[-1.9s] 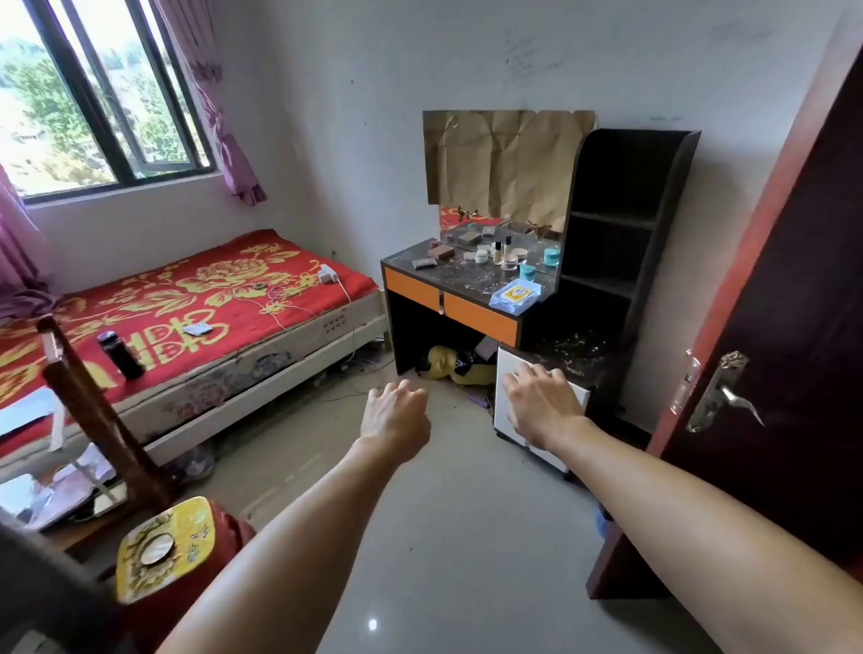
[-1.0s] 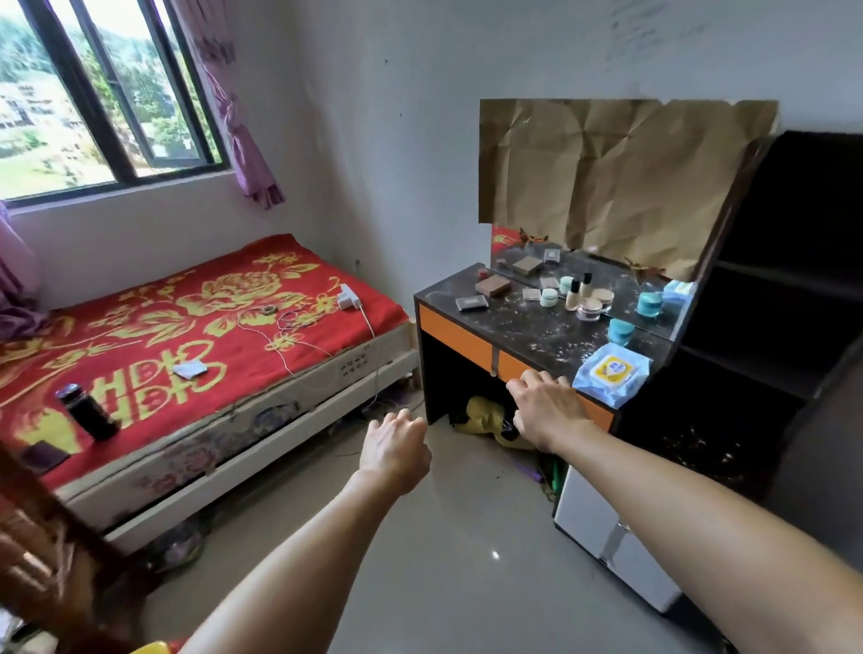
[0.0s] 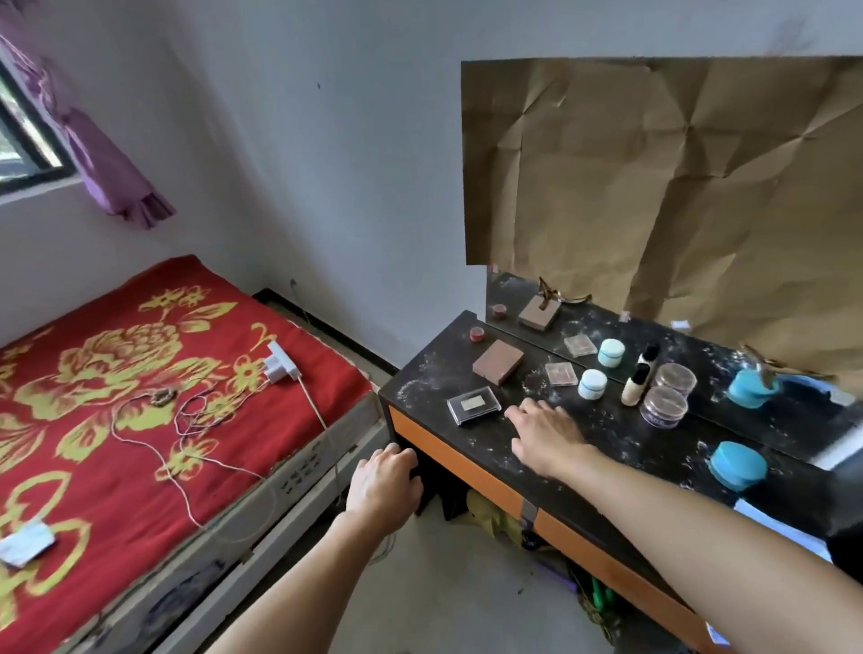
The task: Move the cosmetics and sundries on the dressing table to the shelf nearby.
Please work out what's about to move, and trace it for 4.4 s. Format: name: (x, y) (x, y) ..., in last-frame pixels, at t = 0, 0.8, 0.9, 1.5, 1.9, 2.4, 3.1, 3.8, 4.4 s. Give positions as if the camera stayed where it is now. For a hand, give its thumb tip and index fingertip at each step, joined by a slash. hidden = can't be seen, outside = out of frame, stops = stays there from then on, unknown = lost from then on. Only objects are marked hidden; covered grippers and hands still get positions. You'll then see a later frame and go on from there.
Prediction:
pink rectangular makeup box: (498, 361) (498, 361) (498, 361) (494, 354) (499, 347) (575, 410) outside outside outside
left hand: (414, 468)/(410, 470) (437, 341)/(437, 343) (448, 336)/(444, 336) (467, 337)/(470, 337) (451, 330)/(455, 330) (529, 351)/(539, 344) outside outside outside
right hand: (513, 434)/(511, 415) (487, 364)/(507, 327) (486, 366)/(508, 327) (487, 362)/(513, 337) (492, 342)/(508, 343) (579, 389)/(587, 396) outside outside outside

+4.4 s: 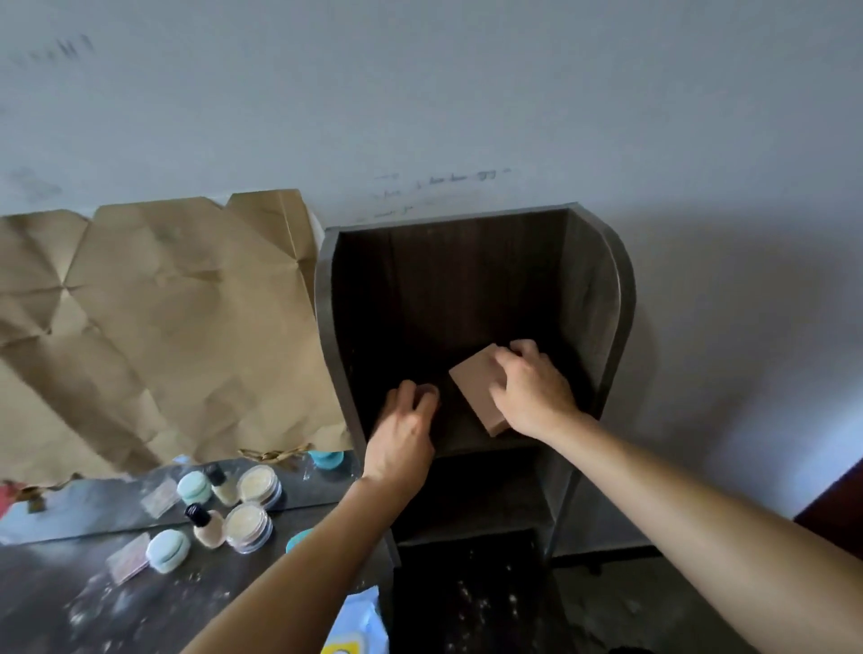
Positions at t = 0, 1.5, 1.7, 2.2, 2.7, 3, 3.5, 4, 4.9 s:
pink rectangular makeup box: (487, 387) (532, 377) stops
black compact with clear lid: outside outside outside outside outside outside outside outside (421, 426)
small square pink eyeshadow case: (129, 557) (129, 557) (129, 557) (129, 557) (123, 562) (135, 557) (113, 552) (267, 632) (554, 504)
left hand: (413, 435)/(430, 396) (203, 614)/(218, 597) outside outside outside outside outside (155, 640)/(152, 640) (424, 437)/(430, 395)
right hand: (490, 378)/(491, 347) (309, 540)/(307, 528) (198, 616)/(202, 598) (82, 608)/(93, 589) (124, 569)/(108, 553) (121, 574)/(126, 539) (96, 553)/(117, 545) (247, 638)/(269, 643) (543, 503)/(560, 484)

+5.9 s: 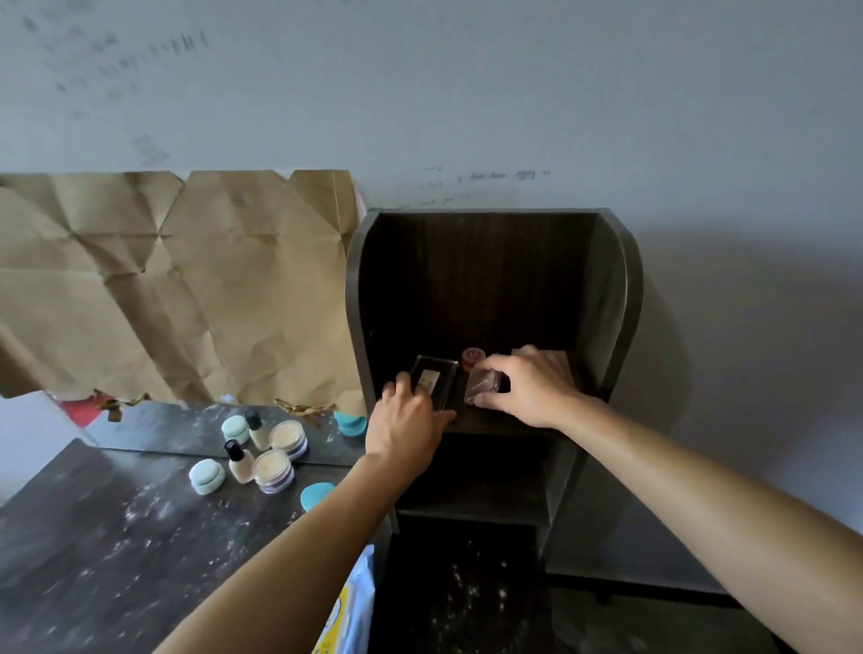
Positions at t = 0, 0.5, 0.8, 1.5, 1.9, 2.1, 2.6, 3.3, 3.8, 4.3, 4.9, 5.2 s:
small mint-white cream jar: (206, 476) (206, 476) (206, 476) (206, 476) (206, 476) (206, 476) (207, 475) (235, 508) (349, 596) (480, 516) (528, 459) (523, 452)
foundation bottle with black cap: (240, 463) (240, 463) (240, 463) (240, 463) (240, 463) (238, 455) (231, 470) (273, 545) outside outside (610, 622) (567, 561)
left hand: (450, 406)/(421, 387) (408, 413)/(413, 398) (371, 464)/(379, 456) (111, 600)/(120, 581) (119, 551)/(126, 542) (130, 533)/(133, 528) (194, 483)/(216, 452) (224, 520)/(251, 491) (339, 615)/(368, 570) (472, 535)/(492, 495) (511, 466)/(512, 455) (473, 513)/(474, 485)
right hand: (471, 398)/(475, 367) (479, 404)/(476, 379) (458, 423)/(459, 406) (239, 538)/(250, 517) (223, 465)/(236, 458) (222, 457)/(237, 444) (209, 468)/(226, 465) (253, 539)/(269, 543) outside outside/(539, 645) (593, 621)/(599, 609) (551, 567)/(556, 554)

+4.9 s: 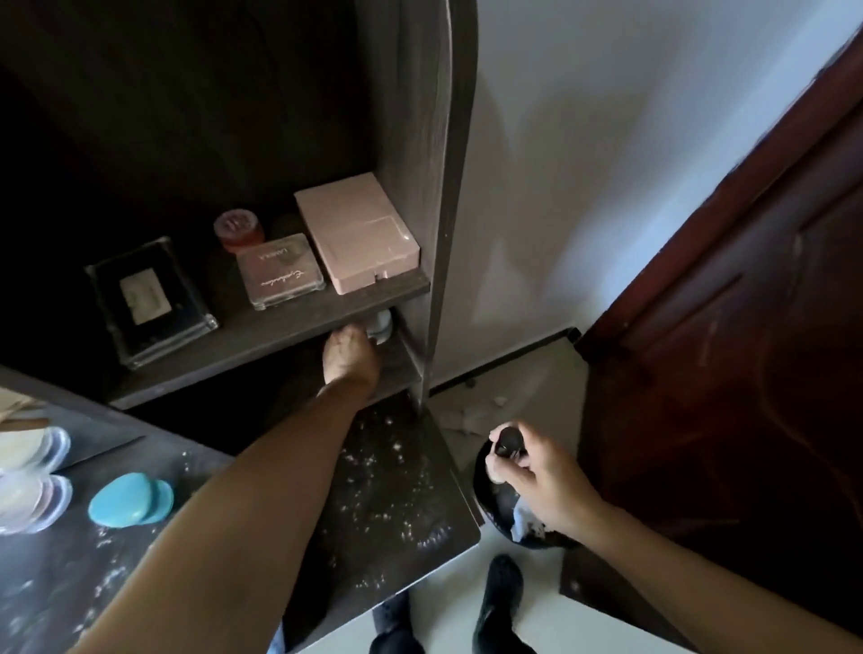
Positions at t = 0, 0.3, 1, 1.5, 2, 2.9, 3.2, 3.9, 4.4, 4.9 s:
foundation bottle with black cap: (506, 452) (453, 422) (363, 338) (363, 347) stops
round clear powder jar: (27, 502) (27, 502) (27, 502) (27, 502) (27, 502) (29, 495) (35, 522) (172, 591) (176, 644) (299, 442)
teal makeup sponge stack: (129, 500) (129, 500) (129, 500) (129, 500) (129, 500) (128, 502) (137, 519) (266, 424) (246, 395) (251, 392)
left hand: (362, 340)/(359, 327) (338, 414)/(327, 382) (301, 491)/(277, 451) (285, 513)/(278, 486) outside (42, 503)/(4, 480) (45, 536)/(15, 511) (205, 623)/(157, 581) outside/(159, 642) (318, 468)/(291, 429)
right hand: (491, 458)/(492, 444) (439, 433)/(439, 418) (347, 353)/(369, 342) (366, 406)/(382, 374) (191, 577)/(185, 541) (122, 527)/(123, 475) (124, 548)/(135, 485) (264, 452)/(256, 394) (255, 414)/(248, 376) (405, 458)/(398, 438)

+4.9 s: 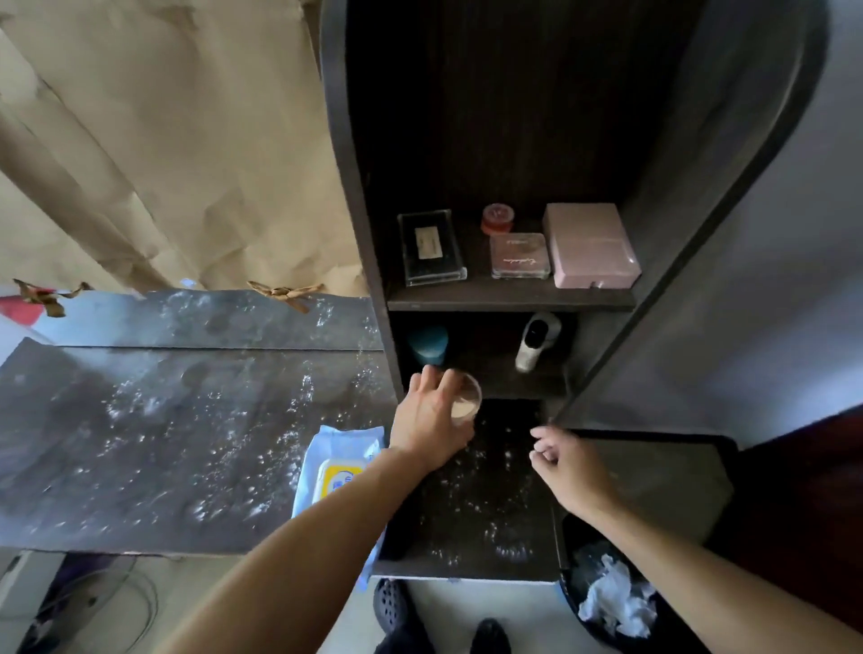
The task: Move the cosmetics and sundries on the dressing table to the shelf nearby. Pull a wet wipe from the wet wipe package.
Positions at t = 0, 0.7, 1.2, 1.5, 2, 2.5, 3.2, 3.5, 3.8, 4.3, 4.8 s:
round clear powder jar: (458, 396) (477, 357) stops
blue wet wipe package: (338, 483) (338, 483) (338, 483) (336, 506) (332, 521) (397, 450) (512, 205) (505, 216) (504, 219) (498, 221) (508, 228)
left hand: (468, 422)/(458, 383) (452, 385)/(459, 365) (290, 568)/(284, 559) (314, 579)/(307, 587) (288, 566)/(279, 572) (298, 438)/(292, 394) (433, 277)/(428, 256) (459, 251)/(444, 240) (458, 268)/(435, 240) (451, 273)/(431, 239) (475, 226)/(455, 242)
right hand: (532, 455)/(531, 436) (539, 497)/(534, 482) (381, 484)/(375, 455) (347, 465)/(351, 421) (368, 462)/(375, 469) (472, 412)/(488, 438) (596, 161)/(597, 182) (575, 199)/(593, 173) (509, 235)/(509, 185) (502, 221)/(511, 202) (553, 128)/(556, 157)

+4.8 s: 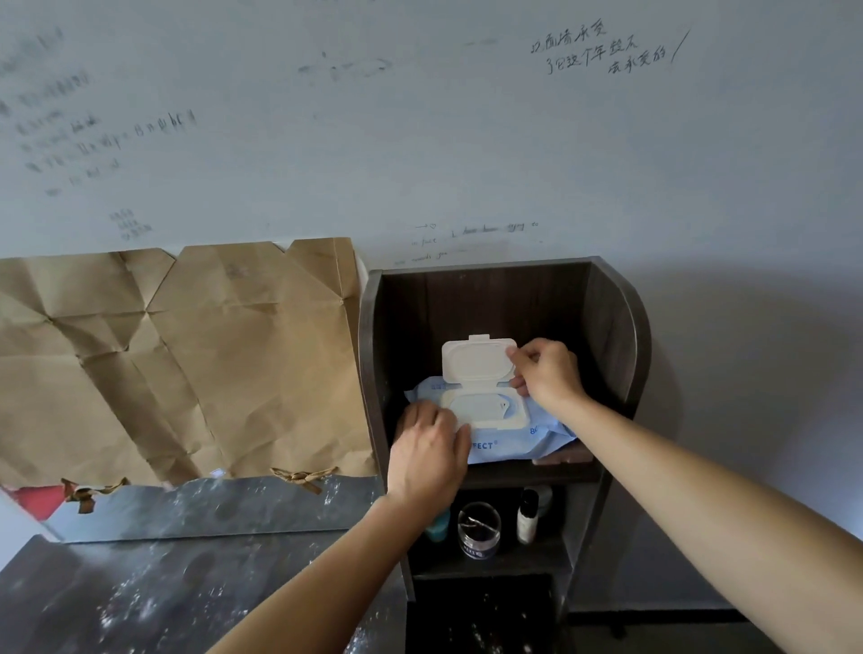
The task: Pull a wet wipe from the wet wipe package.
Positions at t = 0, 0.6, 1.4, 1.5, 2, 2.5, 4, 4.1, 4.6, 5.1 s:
white wet wipe: hidden hidden hidden hidden (481, 405) (484, 405) (557, 472) (556, 471) (553, 495) (366, 612)
left hand: (462, 424)/(448, 433) (499, 402)/(479, 396) (434, 387)/(434, 393) (435, 388)/(434, 395) (434, 387)/(434, 397) (431, 385)/(433, 392) (460, 382)/(471, 349) (460, 413)/(477, 402) (458, 473)/(476, 456) (307, 598)/(305, 625)
right hand: (510, 348)/(516, 365) (517, 369)/(523, 373) (484, 403)/(484, 406) (486, 398)/(487, 403) (481, 390)/(490, 399) (486, 391)/(490, 400) (542, 428)/(544, 428) (552, 426)/(546, 429) (554, 444)/(549, 443) (383, 587)/(382, 565)

